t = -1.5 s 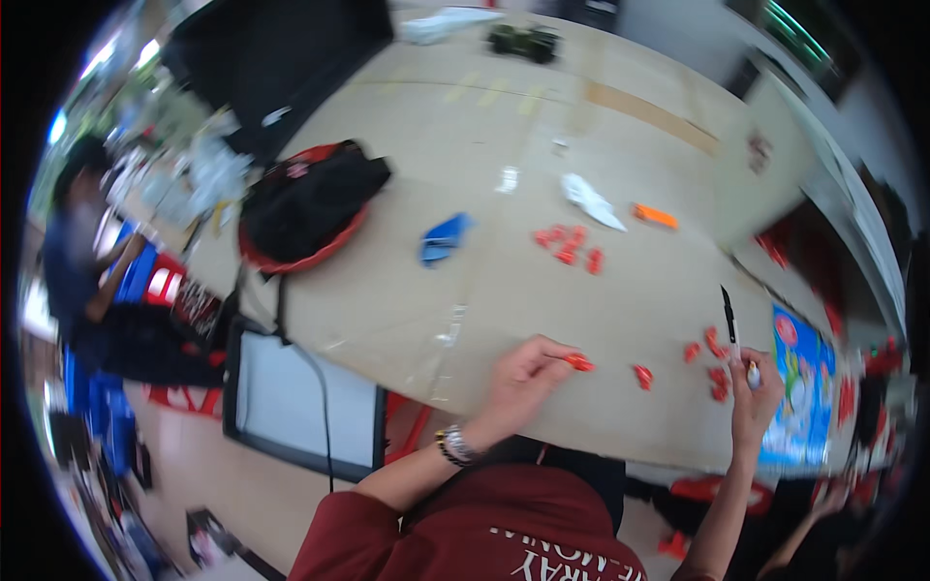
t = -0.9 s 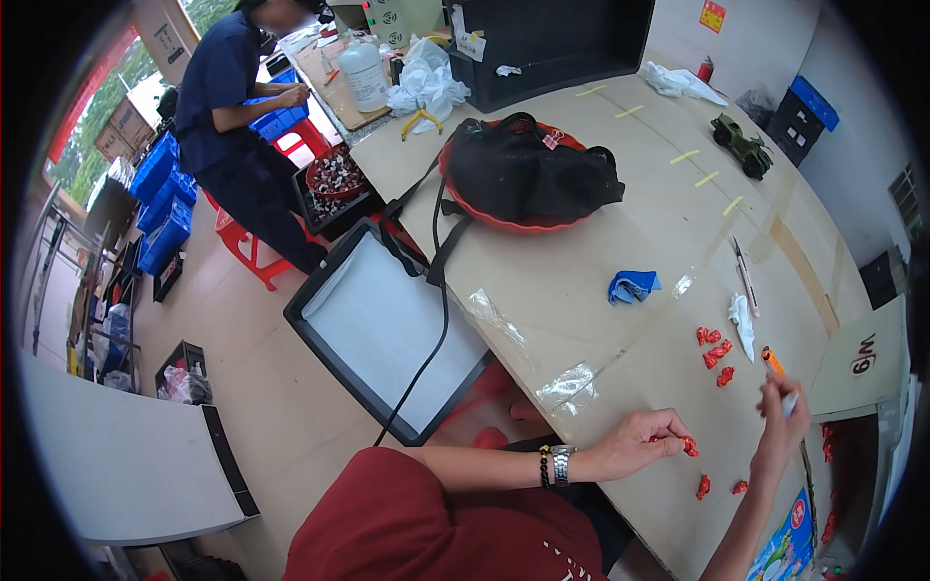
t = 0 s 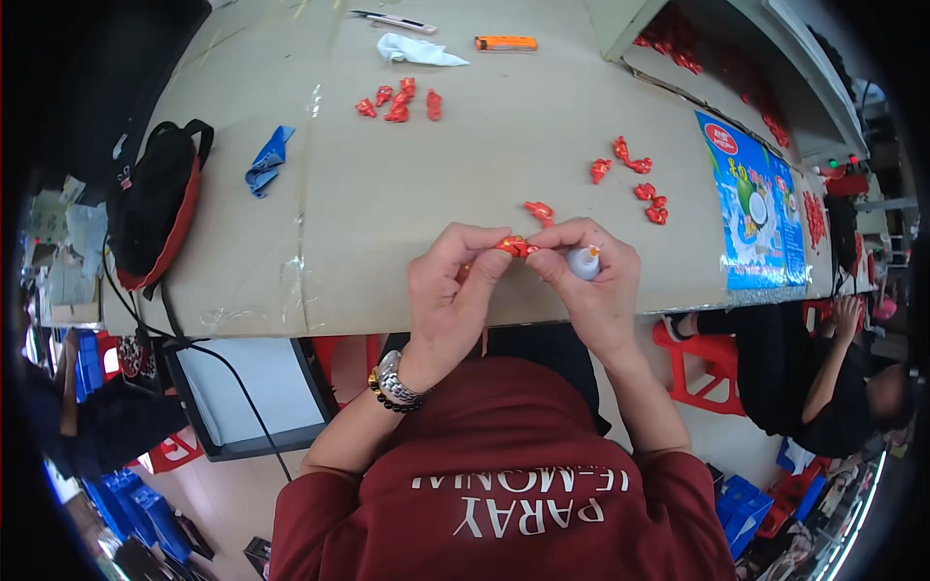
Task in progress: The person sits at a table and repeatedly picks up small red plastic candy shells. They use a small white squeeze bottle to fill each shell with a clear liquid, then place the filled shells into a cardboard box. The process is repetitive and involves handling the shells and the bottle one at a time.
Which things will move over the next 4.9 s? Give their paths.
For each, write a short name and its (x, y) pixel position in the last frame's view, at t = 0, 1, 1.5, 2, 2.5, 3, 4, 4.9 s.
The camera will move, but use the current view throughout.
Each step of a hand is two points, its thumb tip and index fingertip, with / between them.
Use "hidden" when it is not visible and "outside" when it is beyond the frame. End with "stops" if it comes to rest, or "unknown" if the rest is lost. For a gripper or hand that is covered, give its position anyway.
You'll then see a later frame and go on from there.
small white squeeze bottle: (584, 261) (663, 254) (675, 261) (615, 246) (606, 247) (585, 257) stops
red plastic shell: (514, 247) (469, 177) (562, 170) stops
left hand: (500, 252)/(503, 238) (458, 171)/(456, 178) (518, 150)/(525, 122) (494, 202)/(517, 205) (476, 207)/(502, 219) (478, 209)/(503, 226) (485, 209)/(503, 210) (492, 217)/(503, 213)
right hand: (537, 256)/(538, 245) (624, 232)/(629, 217) (639, 240)/(643, 227) (591, 261)/(606, 221) (585, 262)/(609, 232) (572, 275)/(599, 250) (580, 273)/(600, 252) (582, 267)/(600, 251)

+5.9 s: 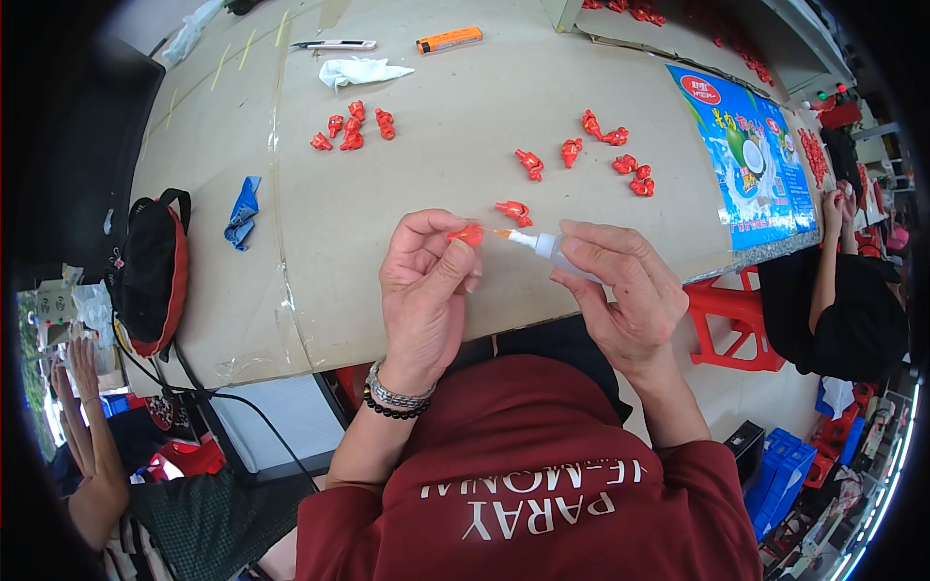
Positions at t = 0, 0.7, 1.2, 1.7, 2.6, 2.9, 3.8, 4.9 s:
small white squeeze bottle: (559, 251) (564, 254) (567, 257) (545, 87) (731, 73) (758, 75) (721, 31) outside
red plastic shell: (466, 235) (459, 234) (465, 232) (444, 231) (440, 260) (431, 281) hidden hidden
left hand: (464, 241)/(454, 219) (456, 241)/(445, 222) (449, 233)/(457, 219) (425, 234)/(445, 223) (429, 257)/(443, 259) (425, 274)/(425, 290) (384, 281)/(396, 291) (395, 247)/(399, 261)

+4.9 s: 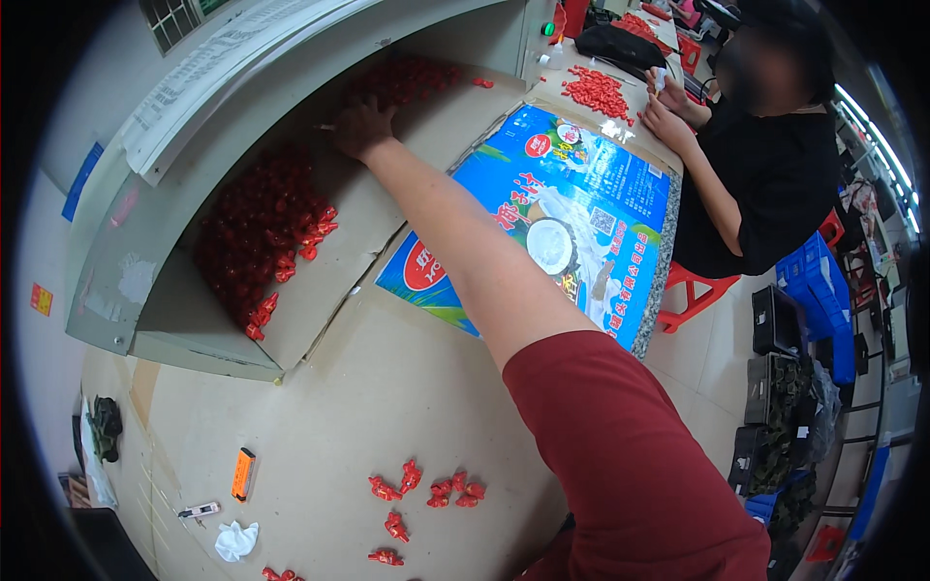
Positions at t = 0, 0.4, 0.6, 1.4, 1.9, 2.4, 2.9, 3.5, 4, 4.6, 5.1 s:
small white squeeze bottle: (333, 128) (344, 137) (363, 141) (380, 146) (380, 240) (385, 368) (389, 234) (253, 361) (365, 551) (457, 551) (461, 388)
right hand: (330, 131)/(342, 123) (348, 141)/(347, 128) (367, 152)/(365, 133) (385, 161)/(383, 145) (380, 254)/(382, 246) (374, 378)/(367, 363) (376, 255)/(377, 240) (268, 384)/(266, 369) (368, 569)/(362, 551) (448, 554)/(432, 552) (419, 411)/(419, 401)

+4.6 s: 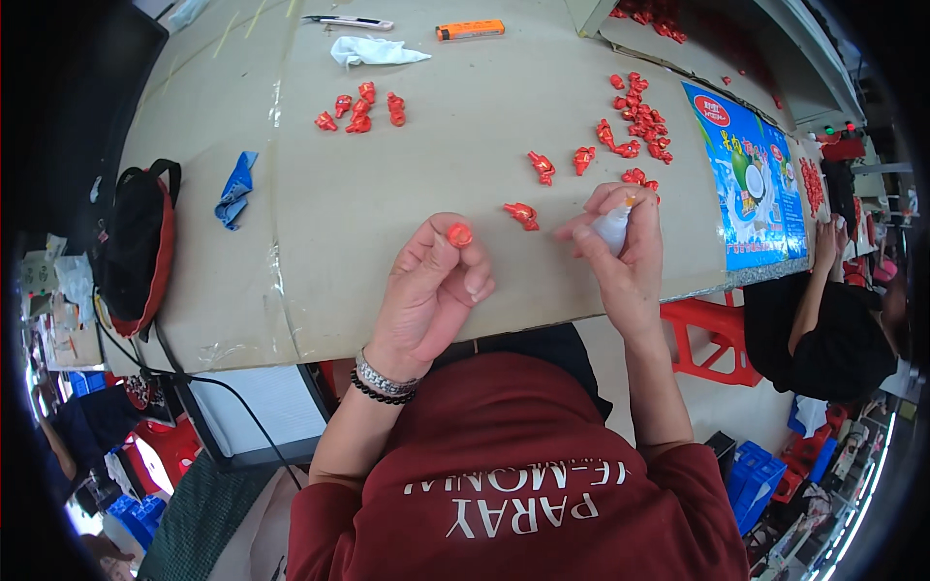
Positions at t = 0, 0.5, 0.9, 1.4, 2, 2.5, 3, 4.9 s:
small white squeeze bottle: (612, 228) (726, 152) (668, 167) (617, 189) (688, 166) (709, 176) (601, 253) (601, 298)
red plastic shell: (459, 235) (461, 251) (456, 255) (454, 256) (449, 254) (470, 242) (500, 263) (520, 280)
small red plastic cap: hidden hidden hidden hidden (662, 158) (676, 155) (543, 253) (532, 280)
left hand: (441, 234)/(462, 230) (446, 244)/(461, 257) (447, 250)/(460, 257) (443, 252)/(458, 253) (443, 253)/(453, 250) (456, 243)/(470, 238) (482, 264)/(498, 257) (503, 276)/(517, 270)
right hand: (583, 231)/(602, 205) (690, 135)/(691, 132) (647, 163)/(644, 138) (621, 178)/(609, 157) (666, 166)/(673, 154) (670, 161)/(672, 153) (551, 257)/(547, 245) (547, 278)/(548, 269)

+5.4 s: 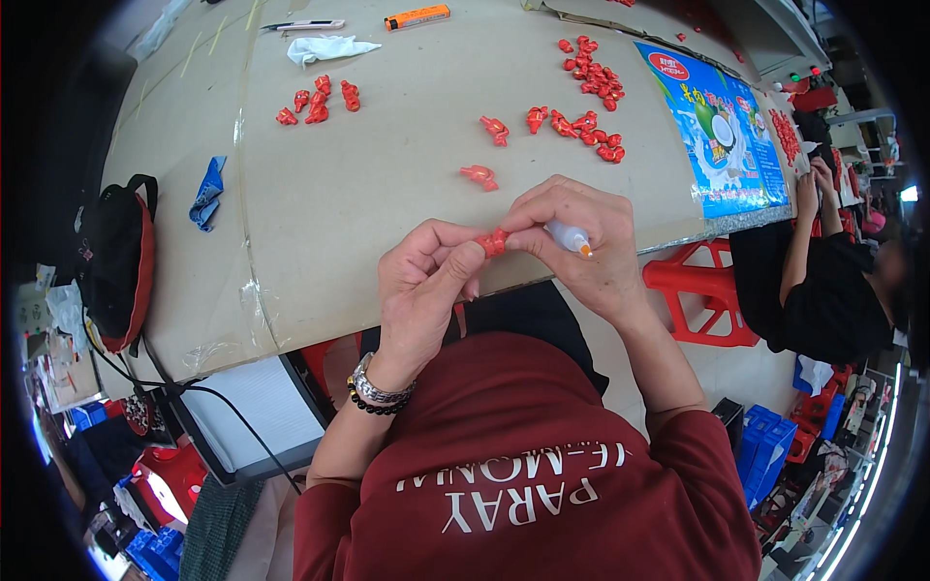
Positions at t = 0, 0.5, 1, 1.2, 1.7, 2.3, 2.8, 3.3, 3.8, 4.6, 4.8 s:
small white squeeze bottle: (570, 237) (564, 248) (571, 273) (574, 271) (569, 246) (564, 260) (563, 276) (562, 276) (608, 205) (625, 196) (627, 196)
red plastic shell: (490, 244) (488, 247) (490, 249) (472, 225) (480, 235) (486, 244) (488, 252) (489, 252) (485, 221) (479, 175) (479, 175)
small red plastic cap: (500, 235) (499, 243) (491, 225) (487, 217) (503, 231) (498, 246) (497, 252) (499, 251) hidden hidden hidden
left hand: (473, 245)/(483, 240) (478, 250)/(482, 246) (484, 254)/(483, 240) (470, 238)/(461, 219) (478, 246)/(458, 223) (477, 252)/(472, 236) (486, 258)/(476, 247) (488, 256)/(478, 248) (508, 169)/(513, 158) (378, 105)/(348, 92) (377, 119)/(355, 117)
right hand: (512, 237)/(515, 224) (511, 244)/(517, 233) (517, 245)/(518, 238) (511, 233)/(517, 212) (500, 241)/(508, 223) (496, 258)/(506, 241) (491, 268)/(511, 250) (493, 266)/(512, 250) (559, 197)/(559, 176) (569, 182)/(573, 165) (580, 184)/(580, 167)

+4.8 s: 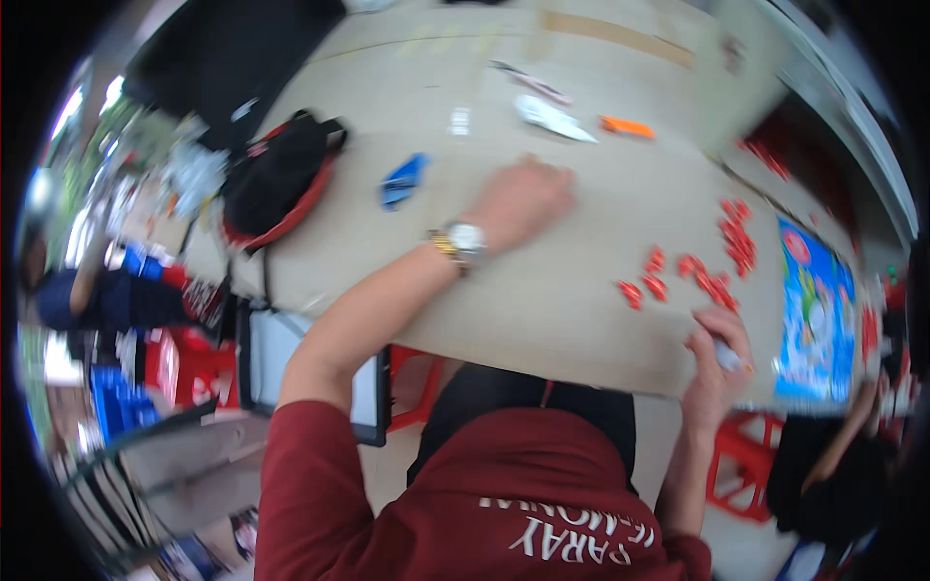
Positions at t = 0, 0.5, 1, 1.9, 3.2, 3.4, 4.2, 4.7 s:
small white squeeze bottle: (727, 356) (724, 333) (676, 318) (669, 333) (651, 334) stops
bunch of red plastic shells: (542, 159) (541, 154) (562, 277) (567, 329) (574, 339) stops
left hand: (570, 203)/(554, 192) (581, 155)/(563, 159) (562, 219)/(596, 232) (567, 271)/(596, 289) (572, 280)/(604, 298) (573, 280)/(603, 299) (586, 293)/(604, 285) (586, 297)/(601, 281)
right hand: (698, 332)/(704, 320) (692, 314)/(699, 300) (652, 331)/(678, 282) (653, 347)/(679, 325) (651, 349)/(667, 332) (649, 349)/(666, 334) (654, 352)/(670, 337) (656, 353)/(672, 337)

